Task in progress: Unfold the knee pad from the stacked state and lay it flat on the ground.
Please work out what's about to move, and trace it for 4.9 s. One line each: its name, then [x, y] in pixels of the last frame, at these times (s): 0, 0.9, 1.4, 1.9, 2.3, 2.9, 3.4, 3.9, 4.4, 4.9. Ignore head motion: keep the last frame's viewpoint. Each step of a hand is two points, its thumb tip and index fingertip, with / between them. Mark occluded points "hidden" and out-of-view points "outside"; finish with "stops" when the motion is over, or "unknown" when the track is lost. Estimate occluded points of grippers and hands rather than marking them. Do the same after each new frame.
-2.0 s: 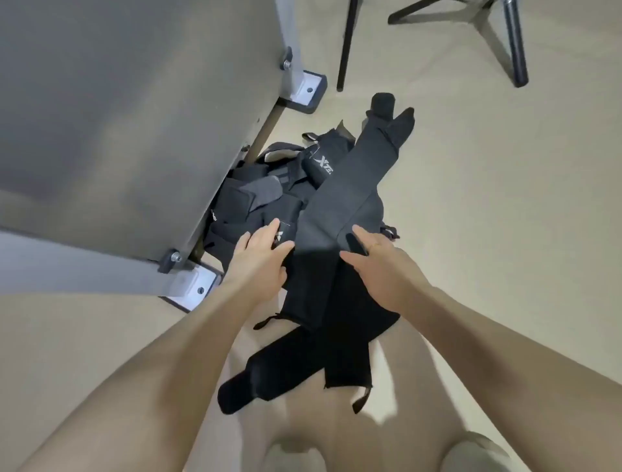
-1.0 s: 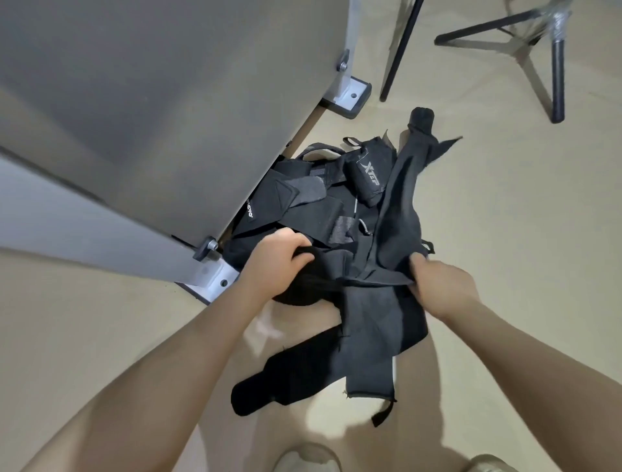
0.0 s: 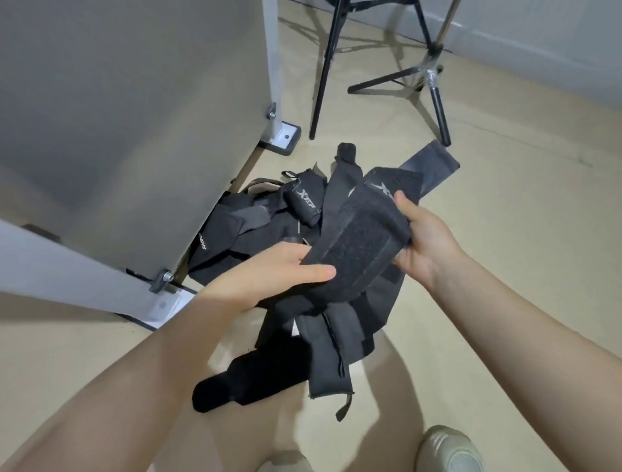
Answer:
black XTEP wrap with white logo: [358, 238] [589, 296] [523, 236] [512, 241] [517, 266] [514, 275] [505, 285] [527, 267] [541, 241] [534, 243]
black XUEYING wrap with yellow logo: [384, 292] [384, 292] [384, 292] [384, 292] [384, 292] [384, 292] [384, 292] [384, 292] [384, 292] [395, 264]
left hand: [335, 267]/[341, 269] [593, 285]/[614, 279] [496, 240]/[470, 232] [503, 294]/[493, 259] [489, 312]/[498, 278] [498, 312]/[504, 270] [497, 318]/[483, 294] [503, 295]/[519, 257] [506, 247]/[517, 233] [385, 250]/[383, 235]
right hand: [391, 194]/[372, 192] [572, 259]/[576, 254] [554, 229]/[539, 230] [495, 275]/[494, 248] [511, 254]/[514, 228] [508, 252]/[506, 236] [511, 256]/[501, 254] [543, 235]/[541, 223] [538, 242]/[533, 226] [420, 268]/[413, 252]

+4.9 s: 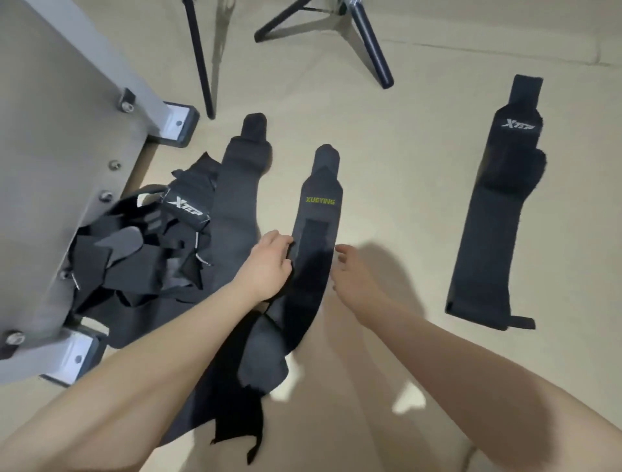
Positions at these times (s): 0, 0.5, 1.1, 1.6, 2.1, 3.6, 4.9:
black XUEYING wrap with yellow logo: [309, 268] [272, 290] [352, 295] [332, 320] [382, 262] [366, 201] [366, 201]
black XTEP wrap with white logo: [190, 200] [190, 200] [190, 200] [190, 200] [190, 200] [190, 200] [159, 219]
left hand: [287, 256]/[291, 234] [276, 287]/[290, 258] [255, 371]/[280, 320] [272, 319]/[270, 305] [354, 325]/[361, 285] [166, 266]/[144, 236] [50, 270]/[52, 219]
right hand: [335, 271]/[333, 249] [291, 275]/[284, 280] [295, 347]/[285, 322] [339, 392]/[298, 369] [389, 251]/[405, 213] [211, 274]/[200, 257] [148, 230]/[147, 214]

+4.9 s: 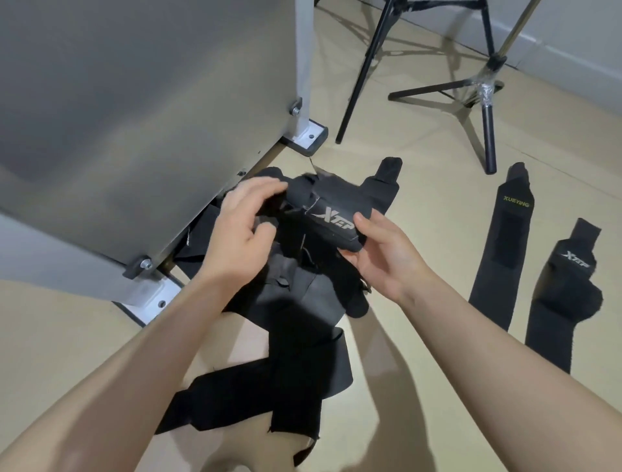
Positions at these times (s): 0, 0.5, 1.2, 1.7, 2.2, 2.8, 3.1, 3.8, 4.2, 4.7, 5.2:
black XTEP wrap with white logo: [328, 209] [395, 217] [370, 265] [355, 288] [383, 278] [385, 283] [381, 280] [414, 293] [483, 318] [618, 425] [590, 401]
left hand: [263, 219]/[282, 180] [292, 228]/[291, 222] [350, 251]/[343, 231] [348, 271]/[344, 267] [326, 267]/[332, 252] [335, 249]/[331, 225] [360, 248]/[366, 241] [306, 250]/[324, 226] [459, 336]/[459, 348] [584, 405]/[601, 412] [547, 327]/[556, 314]
right hand: [348, 216]/[339, 203] [415, 219]/[405, 209] [390, 231]/[381, 230] [356, 292]/[351, 256] [420, 263]/[414, 250] [386, 266]/[415, 237] [387, 257]/[385, 237] [442, 240]/[438, 246] [509, 233]/[491, 234] outside [615, 331]/[619, 334]

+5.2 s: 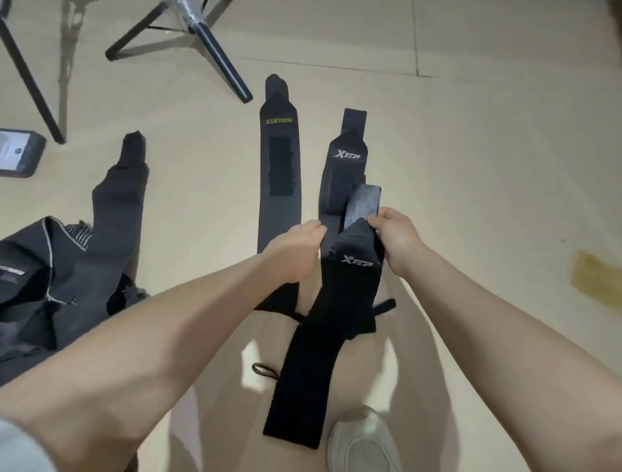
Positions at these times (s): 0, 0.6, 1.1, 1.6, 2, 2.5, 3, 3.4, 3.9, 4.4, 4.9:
black XTEP wrap with white logo: [335, 307] [338, 289] [337, 287] [335, 295] [358, 300] [359, 293] [356, 272] [353, 256] [353, 240] stops
left hand: [310, 247]/[323, 226] [333, 215]/[335, 174] [329, 216]/[344, 193] [338, 248]/[349, 215] [335, 242]/[340, 218] [335, 283]/[324, 264] [346, 267]/[343, 240] [302, 233]/[308, 232] [49, 352]/[50, 313] [19, 383]/[25, 352] [45, 378]/[39, 350]
right hand: [367, 219]/[365, 222] [358, 191]/[359, 199] [348, 182]/[370, 183] [377, 247]/[367, 254] [365, 292]/[375, 285] [375, 315]/[375, 291] [350, 298]/[352, 263] [325, 256]/[325, 241] [126, 344]/[125, 340] [87, 421]/[81, 372] [94, 403]/[108, 384]

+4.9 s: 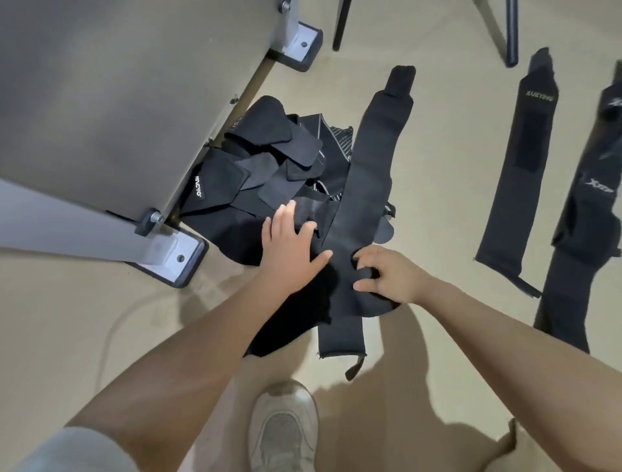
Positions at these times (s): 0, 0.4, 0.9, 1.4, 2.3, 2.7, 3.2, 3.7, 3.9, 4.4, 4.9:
black XUEYING wrap with yellow logo: [367, 292] [433, 217] [415, 242] [487, 249] [474, 291] [524, 278] [494, 287] [498, 269] [512, 266] [533, 271] [510, 264]
plain black wrap with end tab: [367, 175] [367, 175] [367, 175] [367, 175] [367, 175] [367, 175] [367, 175] [387, 153] [388, 148] [383, 156] [388, 161]
left hand: [330, 249]/[313, 226] [391, 279]/[391, 206] [389, 215]/[366, 216] [414, 283]/[411, 268] [441, 209]/[438, 210] [517, 210]/[509, 202] [478, 216]/[470, 213] [454, 217]/[460, 188] [495, 207]/[501, 170] [402, 168]/[399, 169] [526, 211]/[530, 167]
right hand: [354, 285]/[358, 276] [443, 180]/[432, 198] [443, 212]/[440, 209] [532, 206]/[520, 199] [496, 248]/[480, 248] [504, 216]/[508, 199] [507, 223]/[504, 217] [532, 214]/[532, 178] [550, 213]/[553, 181] [563, 202]/[579, 202] [582, 196]/[589, 192]

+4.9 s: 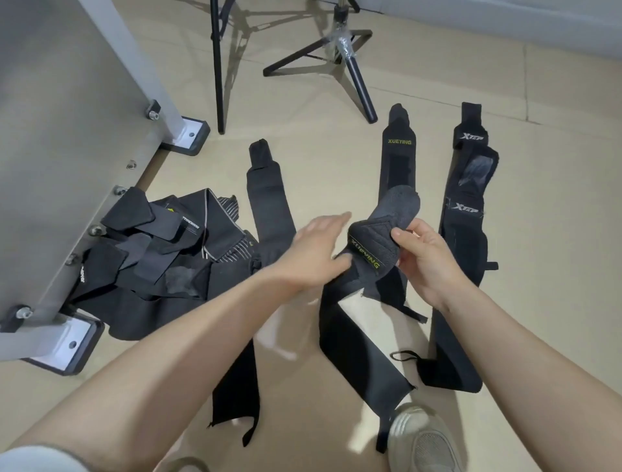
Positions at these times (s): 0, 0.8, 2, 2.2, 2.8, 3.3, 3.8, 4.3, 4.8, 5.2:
black XUEYING wrap with yellow logo: [345, 302] [456, 207] [430, 215] [429, 226] [383, 287] [330, 304] stops
plain black wrap with end tab: [272, 214] [272, 214] [272, 214] [272, 214] [272, 214] [275, 225] [290, 250] [307, 246] [299, 245] [314, 296]
left hand: [350, 251]/[350, 212] [400, 233]/[397, 209] [406, 243]/[395, 208] [373, 263]/[372, 253] [345, 331]/[362, 315] [252, 299]/[262, 262] [243, 332]/[249, 296] [274, 270]/[305, 299] [276, 266]/[281, 246] [289, 336]/[316, 292]
right hand: [390, 231]/[391, 227] [411, 202]/[414, 204] [410, 219]/[413, 206] [398, 263]/[399, 286] [394, 339]/[385, 320] [310, 294]/[297, 269] [304, 324]/[302, 309] [331, 260]/[315, 261] [336, 263]/[325, 272] [318, 258]/[320, 262]

